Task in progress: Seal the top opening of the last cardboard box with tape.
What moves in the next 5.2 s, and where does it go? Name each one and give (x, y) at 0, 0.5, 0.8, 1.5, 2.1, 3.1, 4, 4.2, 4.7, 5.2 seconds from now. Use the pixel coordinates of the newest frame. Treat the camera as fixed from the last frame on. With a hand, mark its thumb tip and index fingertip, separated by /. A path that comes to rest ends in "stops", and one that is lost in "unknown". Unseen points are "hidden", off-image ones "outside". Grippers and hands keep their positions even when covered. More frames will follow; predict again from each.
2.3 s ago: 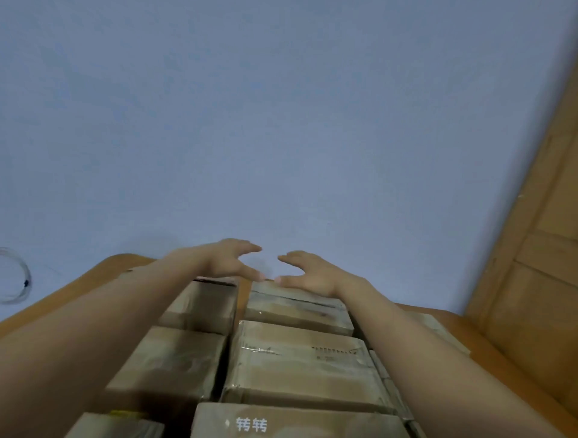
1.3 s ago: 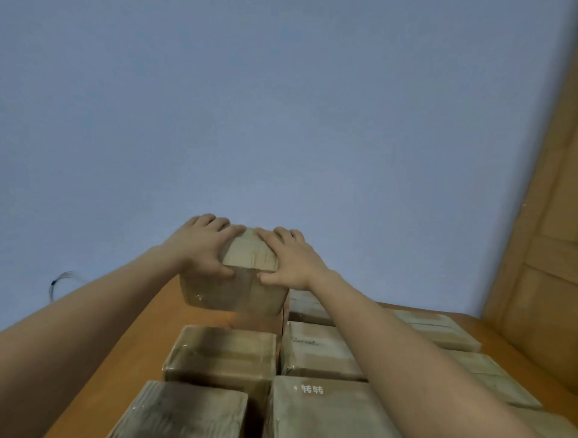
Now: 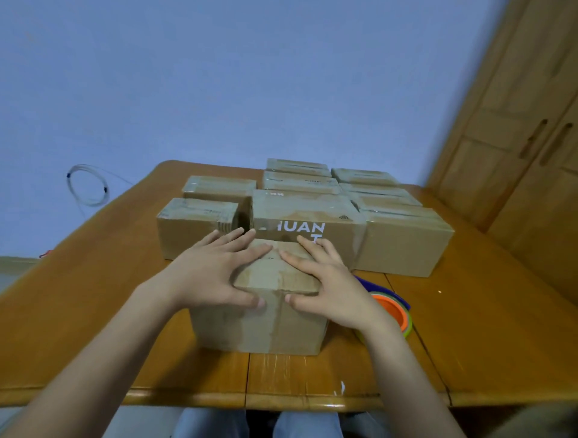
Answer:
blue and orange tape dispenser: (387, 307) (387, 307) (387, 307) (396, 234) (353, 177) (343, 185) (419, 237) (422, 242) (403, 247) (385, 278)
left hand: (267, 302)/(275, 238) (275, 270)/(284, 232) (271, 269)/(282, 230) (303, 200)/(298, 218) (313, 182)/(321, 205) (285, 182)/(287, 205) (166, 225)/(153, 239) (169, 220)/(151, 236) (155, 202)/(135, 217) (163, 212)/(170, 232)
right hand: (283, 296)/(275, 247) (279, 296)/(281, 252) (362, 265)/(364, 237) (421, 248)/(399, 212) (401, 203)/(371, 164) (369, 193)/(338, 156) (438, 244)/(400, 205) (443, 253)/(409, 208) (422, 257)/(397, 212) (414, 294)/(374, 247)

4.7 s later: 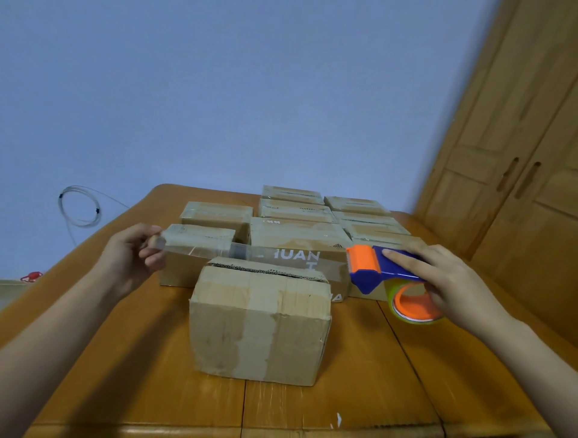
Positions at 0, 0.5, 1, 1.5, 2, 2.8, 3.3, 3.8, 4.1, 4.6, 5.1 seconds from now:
small brown cardboard box: (261, 321) (261, 321) (261, 321) (261, 321) (261, 321) (246, 321) (247, 321) (246, 323) (246, 322) (245, 324) (246, 329)
blue and orange tape dispenser: (396, 281) (379, 308) (377, 312) (373, 315) (369, 319) (339, 351) (355, 358) (346, 361) (353, 352) (351, 333) (367, 336)
left hand: (158, 231)/(139, 247) (165, 240)/(172, 261) (171, 276)/(154, 292) unknown
right hand: (412, 287)/(388, 244) (405, 323)/(367, 276) (402, 327)/(366, 279) unknown

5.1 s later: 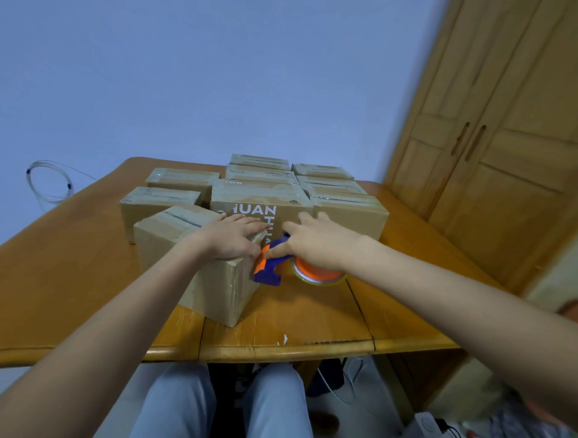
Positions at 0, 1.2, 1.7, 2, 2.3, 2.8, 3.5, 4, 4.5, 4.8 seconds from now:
small brown cardboard box: (199, 263) (202, 264) (201, 264) (203, 258) (202, 258) (201, 272) (244, 282) (233, 266) stops
blue and orange tape dispenser: (298, 260) (333, 264) (320, 269) (325, 254) (327, 249) (317, 266) (310, 261) (313, 231) (316, 235) (311, 220)
left hand: (262, 251)/(270, 221) (256, 248)/(256, 261) (259, 273)/(245, 280) (268, 221)/(285, 223) (234, 236)/(258, 226) (230, 224)/(229, 209) (239, 229)/(215, 223) (269, 165)/(280, 210) (279, 199)/(278, 213) (272, 186)/(274, 211)
right hand: (282, 248)/(260, 247) (340, 249)/(309, 225) (331, 257)/(299, 231) (340, 245)/(308, 217) (348, 248)/(324, 209) (327, 275)/(328, 230) (319, 268)/(317, 224) (336, 249)/(321, 195) (336, 246)/(327, 207) (335, 225)/(316, 192)

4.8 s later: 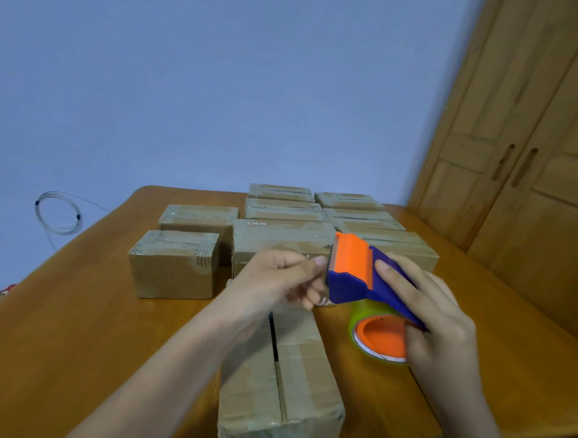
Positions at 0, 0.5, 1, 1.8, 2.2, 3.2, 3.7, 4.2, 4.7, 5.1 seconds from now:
small brown cardboard box: (278, 370) (278, 370) (278, 370) (278, 370) (278, 370) (278, 370) (208, 377) (199, 390) (195, 392) (189, 394)
blue and orange tape dispenser: (373, 296) (351, 257) (381, 263) (361, 275) (354, 298) (346, 329) (325, 379) (321, 393) (326, 406) (331, 414)
left hand: (327, 258)/(329, 290) (277, 237)/(278, 257) (211, 257)/(206, 280) (202, 270)/(201, 296) (212, 290)/(216, 315) (200, 287)/(214, 305) (254, 275)/(252, 259) (298, 326)/(269, 248) (292, 318)/(265, 249) (294, 319)/(265, 250)
right hand: (408, 304)/(378, 258) (375, 248)/(334, 223) (405, 248)/(361, 228) (374, 266)/(339, 247) (371, 292)/(339, 264) (369, 339)/(342, 287) (341, 381)/(323, 321) (329, 435)/(320, 341) outside/(329, 366) outside/(329, 376)

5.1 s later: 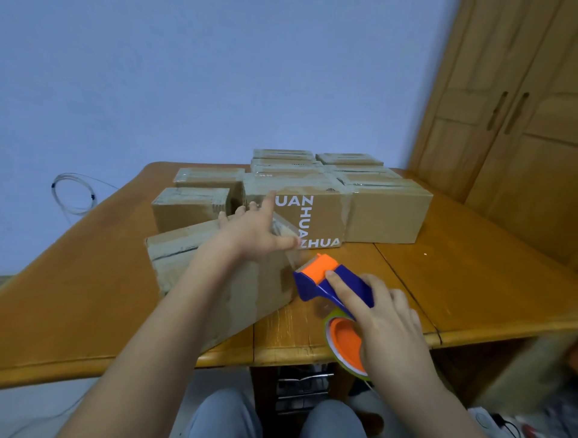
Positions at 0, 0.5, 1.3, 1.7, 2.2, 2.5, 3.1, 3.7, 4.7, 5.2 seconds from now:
small brown cardboard box: (222, 282) (224, 282) (224, 282) (211, 267) (213, 262) (211, 260) (210, 260) (211, 259) (212, 259) (210, 264)
blue and orange tape dispenser: (338, 310) (329, 287) (370, 292) (356, 274) (348, 270) stops
left hand: (303, 237)/(274, 186) (295, 242)/(275, 187) (294, 248)/(279, 186) (275, 265)/(289, 191) (284, 268)/(284, 189) (283, 270)/(283, 189) (283, 268)/(282, 190) (282, 269)/(281, 194) stops
right hand: (362, 364)/(334, 279) (328, 252)/(295, 230) (385, 273)/(339, 261) (357, 276)/(353, 248) (320, 233)/(307, 212) (295, 251)/(282, 218) (295, 259)/(279, 230) (272, 219)/(265, 222) (284, 245)/(268, 227) (286, 257)/(279, 241)

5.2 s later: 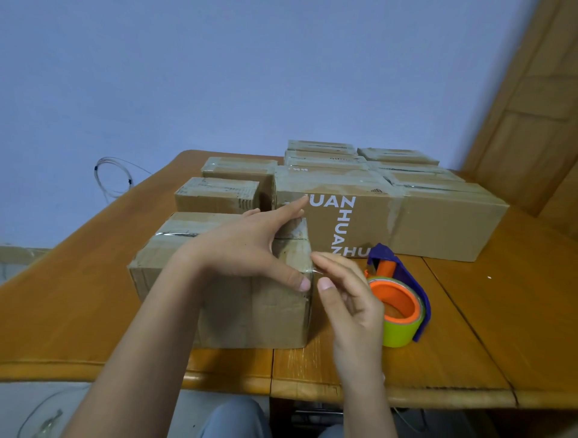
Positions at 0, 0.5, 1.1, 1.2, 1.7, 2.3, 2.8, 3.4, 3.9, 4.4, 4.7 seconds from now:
small brown cardboard box: (223, 280) (222, 282) (226, 282) (227, 283) (230, 282) (226, 281) (242, 281) (264, 276) (275, 272) stops
left hand: (312, 288)/(314, 192) (315, 292)/(312, 194) (314, 289)/(315, 198) (314, 287)/(315, 196) (310, 282)/(317, 198) (311, 291)/(313, 195) (306, 323)/(343, 220) (249, 328)/(279, 256) (276, 294)/(277, 267) (258, 291)/(278, 266) (252, 220)/(271, 213)
right hand: (321, 275)/(313, 253) (311, 277)/(314, 265) (314, 274)/(313, 275) (315, 277)/(315, 278) (301, 274)/(309, 271) (301, 284)/(308, 233) (328, 225)/(319, 210) (303, 292)/(296, 258) (283, 293)/(290, 268) (352, 274)/(336, 241) (386, 294)/(395, 274)

